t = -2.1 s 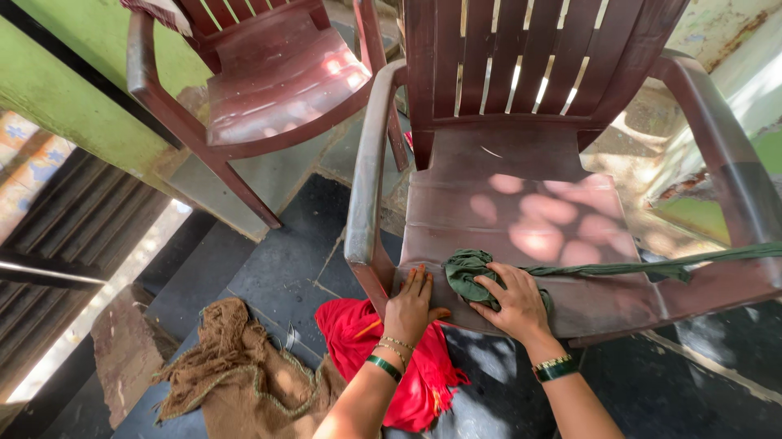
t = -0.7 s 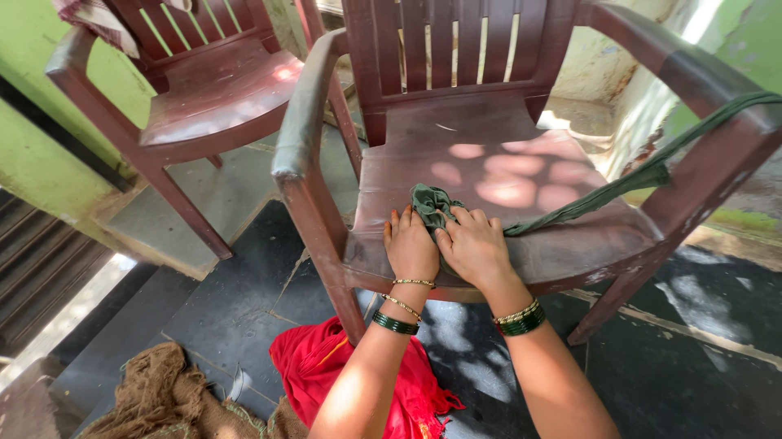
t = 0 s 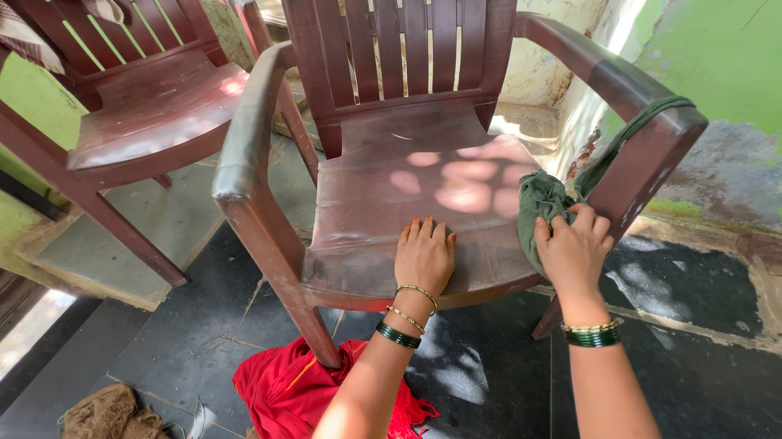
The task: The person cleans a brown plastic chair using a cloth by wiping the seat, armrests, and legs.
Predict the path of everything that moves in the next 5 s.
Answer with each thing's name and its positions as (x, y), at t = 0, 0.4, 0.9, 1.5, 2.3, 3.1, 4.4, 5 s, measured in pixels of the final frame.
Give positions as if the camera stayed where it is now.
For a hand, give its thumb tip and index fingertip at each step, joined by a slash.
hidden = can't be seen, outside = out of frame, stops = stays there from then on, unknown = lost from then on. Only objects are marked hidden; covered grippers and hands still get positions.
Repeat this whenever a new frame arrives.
dark green cloth: (545, 210) (455, 238) (457, 247) (459, 237) (439, 233) (346, 242) (522, 212) (565, 232)
left hand: (451, 236)/(440, 227) (454, 233)/(439, 203) (473, 262)/(461, 228) (459, 250)/(439, 199) (460, 249)/(449, 220) (364, 265)/(350, 242) (546, 251)/(538, 217) (538, 259)/(538, 222)
right hand: (539, 222)/(552, 227) (459, 247)/(459, 227) (540, 198)/(569, 173) (451, 265)/(447, 245) (459, 247)/(454, 228) (366, 262)/(360, 244) (547, 251)/(547, 227) (509, 275)/(552, 251)

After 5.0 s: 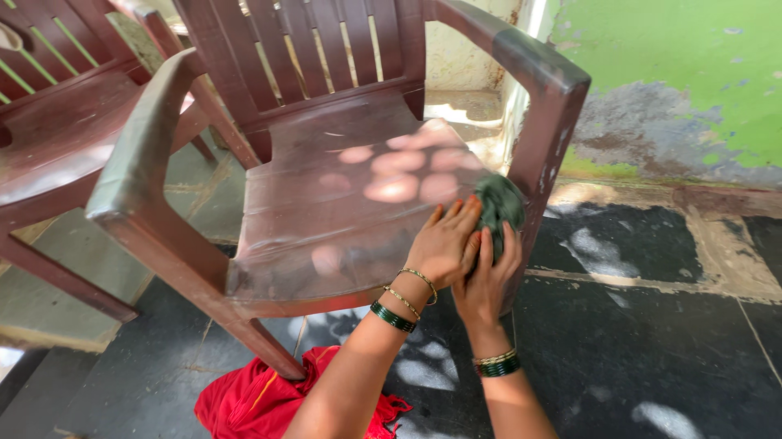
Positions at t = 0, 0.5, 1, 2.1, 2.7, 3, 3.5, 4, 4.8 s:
dark green cloth: (499, 207) (549, 207) (540, 236) (540, 228) (550, 220) (542, 221) (539, 223) (532, 239) (519, 252)
left hand: (477, 236)/(476, 202) (510, 246)/(529, 214) (510, 241)/(510, 240) (519, 244)/(522, 208) (513, 267)/(519, 210) (513, 271)/(517, 208) (495, 272)/(523, 208) (490, 245)/(517, 208) (473, 282)/(481, 246)
right hand: (452, 255)/(487, 226) (495, 238)/(542, 224) (479, 260)/(526, 250) (468, 257)/(511, 235) (498, 241)/(551, 220) (498, 240)/(560, 216) (507, 240)/(568, 201) (506, 253)/(554, 215) (474, 292)/(527, 245)

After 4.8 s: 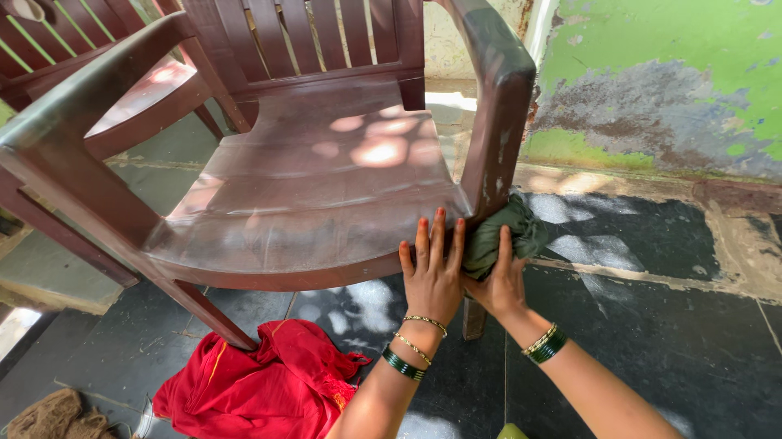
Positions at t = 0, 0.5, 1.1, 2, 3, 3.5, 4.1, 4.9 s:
dark green cloth: (503, 234) (487, 246) (486, 270) (494, 210) (537, 79) (524, 144) (510, 173) (455, 179)
left hand: (451, 259)/(458, 220) (471, 285)/(452, 256) (469, 301)/(460, 269) (472, 261)/(459, 258) (495, 115)/(476, 70) (488, 170)/(480, 133) (476, 193)/(471, 163) (435, 202)/(417, 171)
right hand: (458, 274)/(511, 226) (472, 266)/(476, 245) (461, 297)/(483, 262) (466, 252)/(493, 198) (509, 113)/(525, 60) (504, 173)/(518, 133) (490, 194)/(503, 161) (434, 205)/(439, 178)

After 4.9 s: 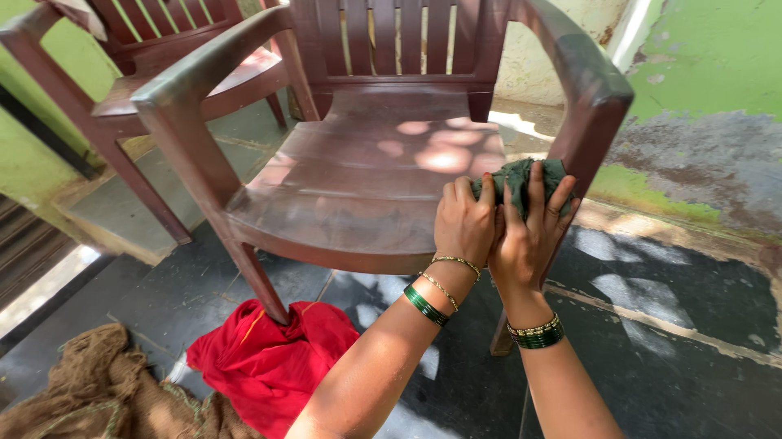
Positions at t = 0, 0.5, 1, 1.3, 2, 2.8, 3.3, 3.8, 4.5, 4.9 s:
dark green cloth: (523, 185) (460, 208) (389, 209) (336, 204) (261, 199) (310, 221) (376, 233) (455, 238) (453, 232) (366, 227)
left hand: (498, 205)/(485, 173) (429, 210)/(434, 194) (360, 214)/(368, 191) (306, 215)/(309, 196) (245, 218)/(240, 197) (321, 243)/(300, 229) (378, 254)/(372, 240) (455, 264)/(461, 246) (438, 264)/(449, 244) (355, 254)/(357, 233)
right hand: (498, 208)/(506, 183) (456, 212)/(454, 198) (386, 215)/(387, 199) (335, 213)/(336, 196) (264, 202)/(267, 186) (305, 243)/(302, 220) (370, 254)/(372, 234) (456, 257)/(464, 237) (442, 246)/(451, 230) (360, 246)/(368, 226)

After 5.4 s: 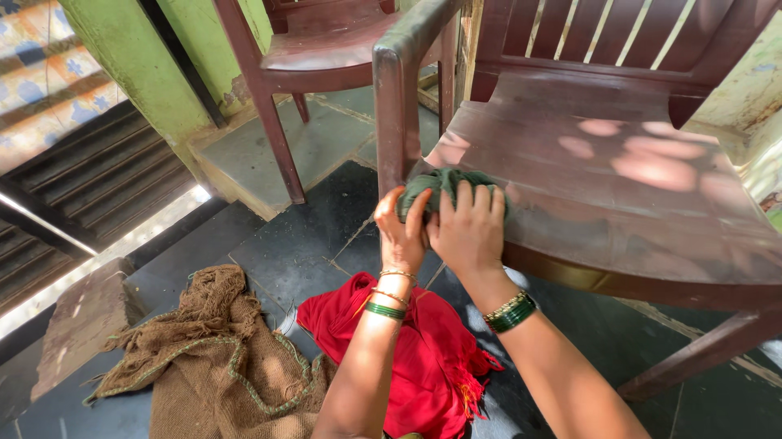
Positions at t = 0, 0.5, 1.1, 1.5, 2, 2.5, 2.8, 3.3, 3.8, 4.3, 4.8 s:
dark green cloth: (445, 194) (432, 192) (435, 204) (430, 207) (462, 186) (538, 203) (606, 209) (682, 267) (701, 309) (642, 321) (646, 301)
brown plastic armchair: (582, 159) (582, 159) (582, 159) (582, 159) (611, 142) (676, 149) (724, 155) outside outside outside outside
left hand: (425, 214)/(427, 192) (408, 209)/(385, 184) (423, 226)/(380, 186) (399, 219)/(374, 190) (412, 213)/(393, 168) (473, 229)/(458, 180) (527, 237)/(509, 180) (605, 292)/(572, 239) (628, 340)/(597, 293) (596, 319)/(597, 294) (631, 313)/(616, 265)
right hand: (436, 210)/(449, 193) (426, 228)/(434, 187) (429, 215)/(432, 193) (418, 211)/(439, 194) (456, 185)/(468, 171) (543, 213)/(541, 180) (602, 220)/(623, 179) (683, 276)/(712, 231) (704, 331)/(718, 290) (595, 351)/(623, 319) (600, 320)/(614, 298)

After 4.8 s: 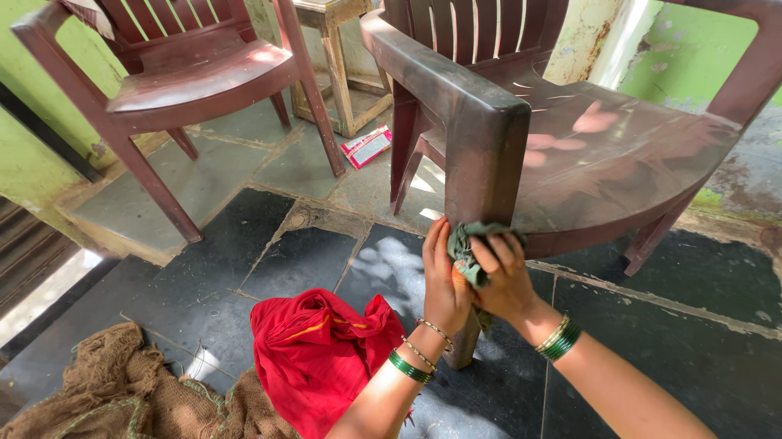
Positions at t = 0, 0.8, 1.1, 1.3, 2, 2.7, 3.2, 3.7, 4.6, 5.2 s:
dark green cloth: (481, 249) (497, 180) (496, 209) (493, 219) (489, 229) (496, 229) (496, 233) (500, 232) (494, 250) (488, 268)
left hand: (461, 260)/(446, 223) (491, 238)/(472, 183) (491, 264)/(474, 213) (487, 271)/(470, 220) (481, 276)/(464, 228) (485, 277)/(470, 229) (480, 269)/(470, 231) (486, 269)/(472, 229) (481, 286)/(470, 246) (477, 298)/(465, 262)
right hand: (456, 275)/(456, 252) (478, 215)/(481, 193) (478, 239)/(478, 223) (475, 246)/(477, 231) (473, 256)/(473, 242) (479, 265)/(482, 243) (476, 273)/(474, 252) (484, 275)/(492, 255) (482, 292)/(484, 271) (474, 303)/(477, 285)

